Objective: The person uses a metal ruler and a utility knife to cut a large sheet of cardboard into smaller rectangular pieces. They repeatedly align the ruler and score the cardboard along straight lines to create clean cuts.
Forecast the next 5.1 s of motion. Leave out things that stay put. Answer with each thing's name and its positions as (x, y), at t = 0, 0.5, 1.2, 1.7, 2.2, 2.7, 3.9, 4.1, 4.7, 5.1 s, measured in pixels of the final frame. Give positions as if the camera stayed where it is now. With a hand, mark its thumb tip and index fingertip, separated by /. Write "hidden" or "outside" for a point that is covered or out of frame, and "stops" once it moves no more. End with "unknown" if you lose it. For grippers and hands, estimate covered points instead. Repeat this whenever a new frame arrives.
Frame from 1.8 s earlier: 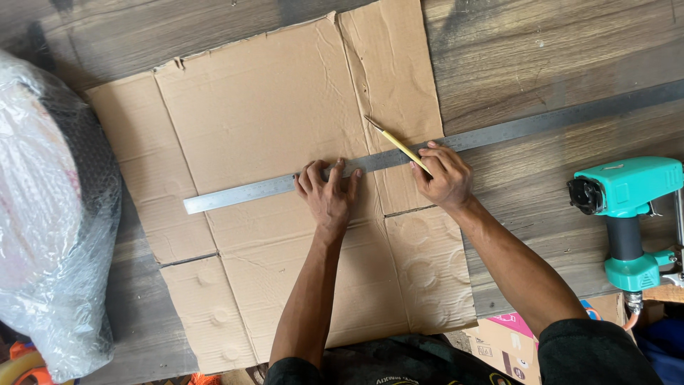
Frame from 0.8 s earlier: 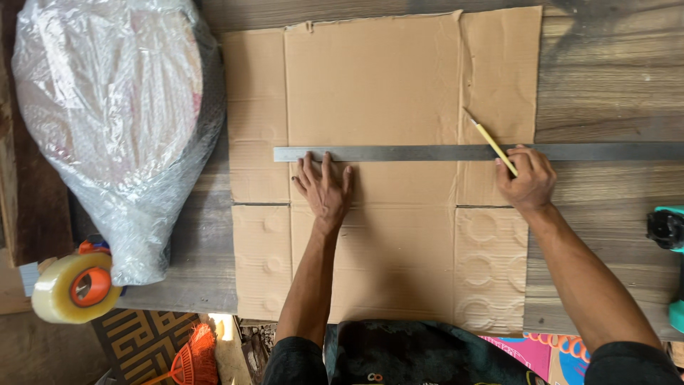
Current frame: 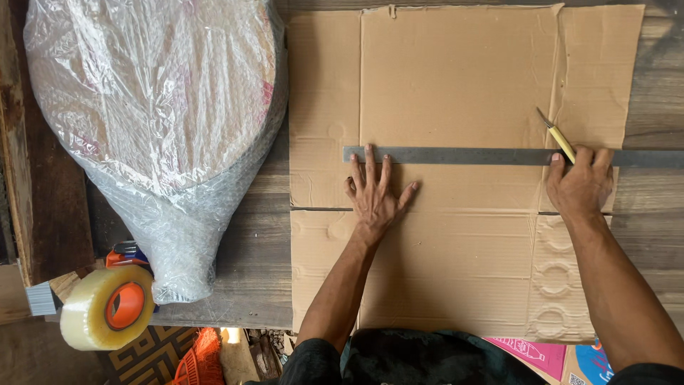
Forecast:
yellow utility knife: (560, 140) (430, 130) (387, 141) (389, 144) (388, 143) (388, 144) (491, 157) (508, 152) (565, 161) (580, 172)
long metal ruler: (513, 156) (503, 156) (491, 153) (490, 154) (491, 154) (497, 155) (597, 158) (604, 158) (613, 156) (617, 156)
left hand: (418, 183)/(387, 155) (415, 183)/(385, 154) (404, 186)/(382, 153) (405, 184)/(381, 155) (404, 183)/(381, 154) (403, 184)/(382, 155) (493, 193)/(449, 157) (489, 188)/(481, 156) (532, 200)/(514, 156) (563, 213)/(555, 151)
right hand: (557, 158)/(574, 153) (435, 150)/(440, 145) (389, 151)/(399, 152) (390, 153)/(402, 157) (390, 152)/(400, 154) (390, 153)/(399, 154) (496, 167)/(495, 161) (509, 161)/(505, 159) (572, 166)/(571, 156) (591, 160)/(587, 157)

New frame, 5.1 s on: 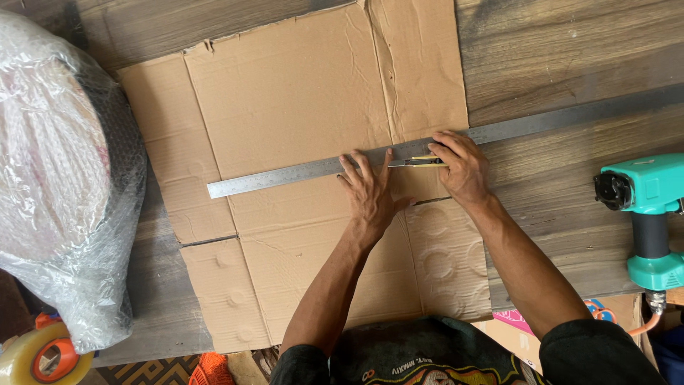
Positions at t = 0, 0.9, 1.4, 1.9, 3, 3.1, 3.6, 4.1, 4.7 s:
yellow utility knife: (424, 161) (426, 162) (424, 164) (441, 154) (445, 148) (444, 148) (446, 150) (443, 156) (442, 157)
long metal ruler: (449, 141) (461, 137) (459, 138) (462, 136) (437, 144) (435, 144) (436, 146) (457, 139) (461, 138)
right hand: (431, 149)/(428, 146) (437, 148)/(431, 145) (431, 150)/(431, 148) (447, 140)/(455, 135) (455, 138)/(462, 131) (454, 138)/(462, 131) (456, 139)/(464, 134) (452, 145)/(460, 137) (452, 145)/(460, 137)

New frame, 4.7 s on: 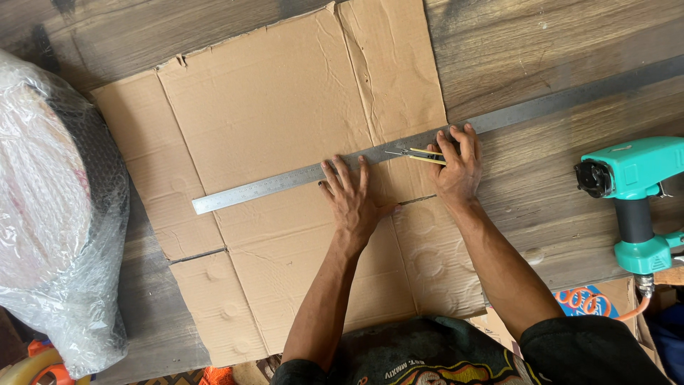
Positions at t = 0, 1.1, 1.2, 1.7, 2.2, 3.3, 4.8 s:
long metal ruler: (440, 136) (412, 145) (408, 147) (400, 149) (401, 148) (411, 146) (405, 148)
left hand: (397, 213)/(362, 159) (399, 212)/(361, 158) (401, 213)/(361, 159) (401, 214)/(361, 159) (401, 214)/(362, 158) (402, 215)/(362, 159) (386, 206)/(349, 168)

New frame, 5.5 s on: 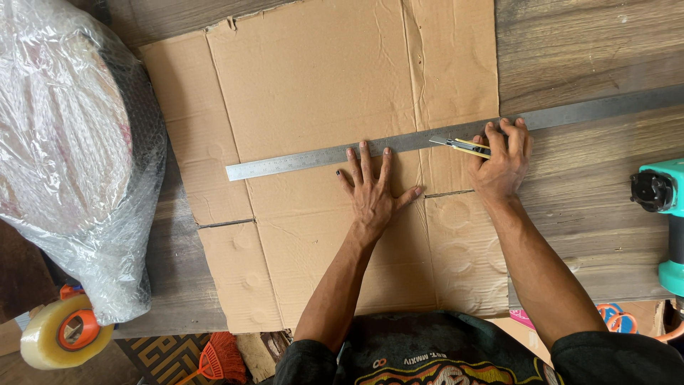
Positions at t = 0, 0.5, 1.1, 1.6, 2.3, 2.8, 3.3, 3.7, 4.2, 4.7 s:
yellow utility knife: (467, 147) (467, 147) (464, 148) (464, 147) (286, 161) (291, 163) (248, 158) (260, 154) (264, 153) (267, 154)
long metal ruler: (456, 134) (463, 132) (464, 132) (446, 135) (356, 147) (325, 150) (303, 150) stops
left hand: (423, 192)/(388, 149) (424, 191)/(389, 149) (423, 191)/(387, 149) (312, 166)/(291, 155) (288, 180)/(270, 164) (261, 182)/(242, 168) stops
right hand: (480, 135)/(487, 126) (479, 135)/(487, 127) (474, 136)/(483, 130) (473, 137)/(482, 130) (291, 161)/(286, 156) (292, 159)/(286, 157) (247, 160)/(246, 153) (252, 158)/(249, 152) (258, 158)/(254, 153) (266, 159)/(254, 153)

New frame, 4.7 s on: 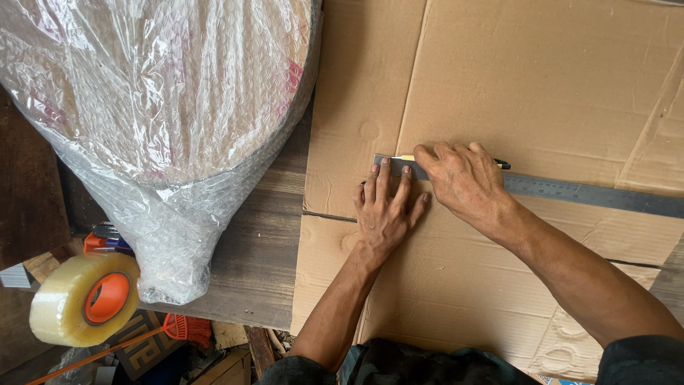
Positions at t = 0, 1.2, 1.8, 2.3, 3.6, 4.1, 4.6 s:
yellow utility knife: (438, 160) (422, 93) (406, 90) (530, 150) (452, 157) (427, 155) (430, 149)
long metal ruler: (529, 185) (484, 180) (475, 179) (582, 201) (597, 203) (586, 197) (591, 198)
left hand: (425, 194)/(409, 170) (428, 194)/(408, 170) (428, 194)/(408, 170) (433, 195)/(412, 171) (469, 216)/(430, 174) (460, 213)/(425, 169) (454, 210)/(425, 171)
right hand: (435, 166)/(419, 152) (389, 137)/(410, 123) (387, 130)/(405, 122) (514, 174)/(535, 162) (440, 165)/(444, 164) (420, 157)/(421, 155) (421, 153)/(422, 155)

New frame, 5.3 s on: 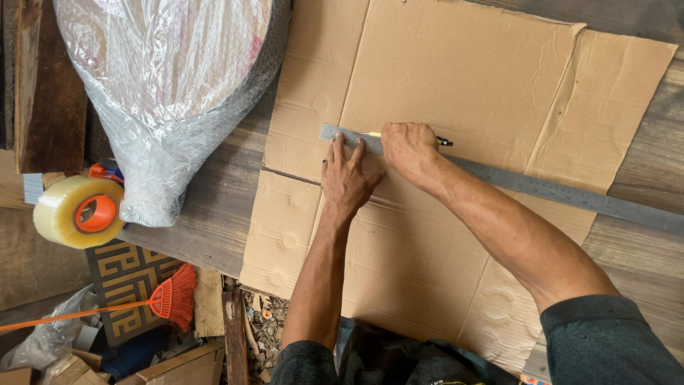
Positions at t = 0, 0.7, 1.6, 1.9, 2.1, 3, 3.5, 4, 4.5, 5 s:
yellow utility knife: (404, 137) (424, 142) (454, 149) (463, 152) (471, 155) (483, 164) (483, 163) (495, 164) (523, 171) (539, 175)
long metal ruler: (501, 179) (505, 179) (515, 181) (521, 184) (527, 186) (540, 187) (544, 188) (549, 190) (571, 197) (591, 201)
left hand: (384, 173)/(362, 141) (387, 167)/(362, 141) (397, 157)/(364, 141) (402, 156)/(364, 141) (403, 156)/(363, 141) (401, 155)/(378, 148) (469, 214)/(443, 166) (467, 221)/(443, 167) stops
right hand: (393, 138)/(397, 141) (414, 141)/(420, 147) (442, 145)/(449, 151) (450, 149)/(457, 154) (459, 154)/(465, 160) (461, 172)/(478, 166) (458, 172)/(475, 165) (464, 175)/(487, 167) (487, 175)/(511, 173) (505, 179)/(525, 177)

